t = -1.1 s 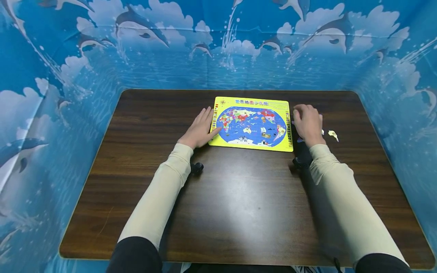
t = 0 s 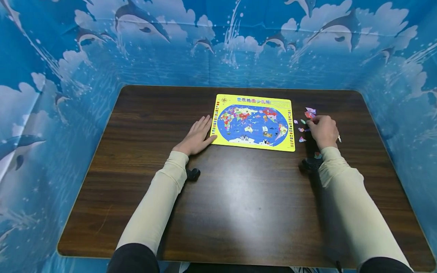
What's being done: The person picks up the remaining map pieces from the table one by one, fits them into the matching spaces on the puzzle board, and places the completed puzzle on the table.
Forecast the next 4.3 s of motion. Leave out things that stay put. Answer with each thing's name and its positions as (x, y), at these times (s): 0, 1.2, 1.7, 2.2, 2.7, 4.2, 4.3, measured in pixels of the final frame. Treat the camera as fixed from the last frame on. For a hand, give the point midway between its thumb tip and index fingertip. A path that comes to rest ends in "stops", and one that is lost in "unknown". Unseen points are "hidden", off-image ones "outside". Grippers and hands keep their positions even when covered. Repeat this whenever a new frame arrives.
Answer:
small green map piece: (303, 121) (302, 124) (300, 126) (292, 123) (274, 122) stops
right hand: (305, 121) (300, 122) (298, 127) (289, 121) (274, 120) (270, 122) (270, 122)

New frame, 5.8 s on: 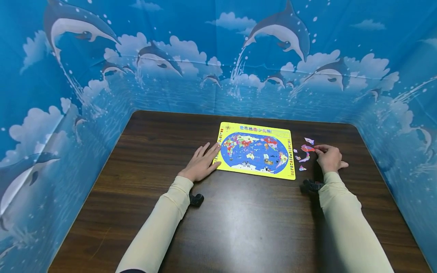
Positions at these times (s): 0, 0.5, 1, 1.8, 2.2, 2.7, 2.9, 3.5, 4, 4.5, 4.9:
red map piece: (308, 149) (307, 151) (308, 152) (308, 153) (308, 154) (308, 156) (309, 155) (288, 145) (273, 141) stops
right hand: (312, 149) (310, 149) (311, 151) (310, 151) (309, 151) (308, 150) (308, 148) (291, 142) (278, 141) (275, 142) (273, 142)

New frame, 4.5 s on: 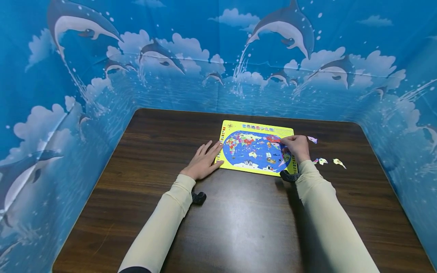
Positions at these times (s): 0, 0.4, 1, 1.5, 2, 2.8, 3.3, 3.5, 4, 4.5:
wide pink-purple map piece: (313, 140) (313, 140) (313, 140) (313, 140) (313, 140) (312, 140) (310, 141) (311, 141) (308, 138) (287, 142)
right hand: (278, 141) (276, 141) (274, 142) (299, 135) (318, 141) (311, 140) (310, 141) (311, 142) (308, 137) (286, 139)

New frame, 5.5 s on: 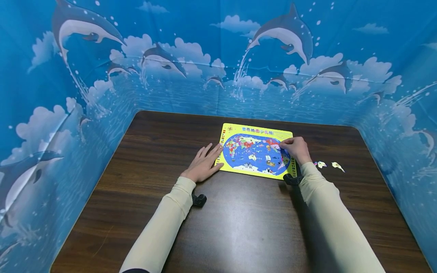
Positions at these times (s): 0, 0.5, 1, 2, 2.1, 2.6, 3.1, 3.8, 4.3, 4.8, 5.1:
pale yellow Australia map piece: (322, 165) (322, 165) (322, 165) (320, 164) (320, 165) (321, 166) (321, 167) (315, 164) (294, 157) (273, 157) (262, 156)
right hand: (276, 145) (272, 146) (273, 146) (316, 157) (317, 161) (319, 165) (320, 167) (315, 164) (294, 156) (273, 157) (262, 156)

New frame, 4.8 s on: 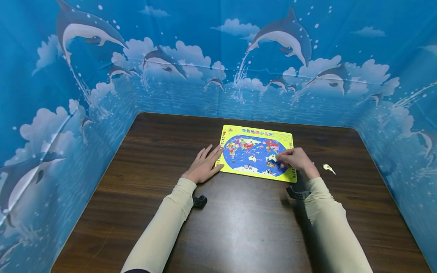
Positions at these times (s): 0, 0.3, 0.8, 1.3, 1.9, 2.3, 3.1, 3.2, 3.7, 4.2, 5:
pale yellow Australia map piece: (272, 158) (262, 157) (253, 157) stops
right hand: (273, 158) (262, 157) (253, 157) (251, 158) (250, 157) (254, 156) (310, 160) (311, 162) (307, 163) (307, 163) (309, 158)

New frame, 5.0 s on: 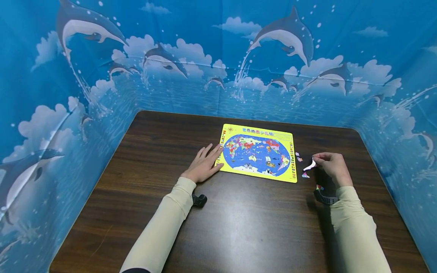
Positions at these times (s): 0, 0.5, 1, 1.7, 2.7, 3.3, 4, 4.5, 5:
long curved lilac map piece: (311, 165) (299, 162) (289, 160) (284, 162) stops
right hand: (309, 158) (296, 154) (286, 152) (280, 155) (278, 157) (293, 156) (326, 163) (326, 166) (325, 170)

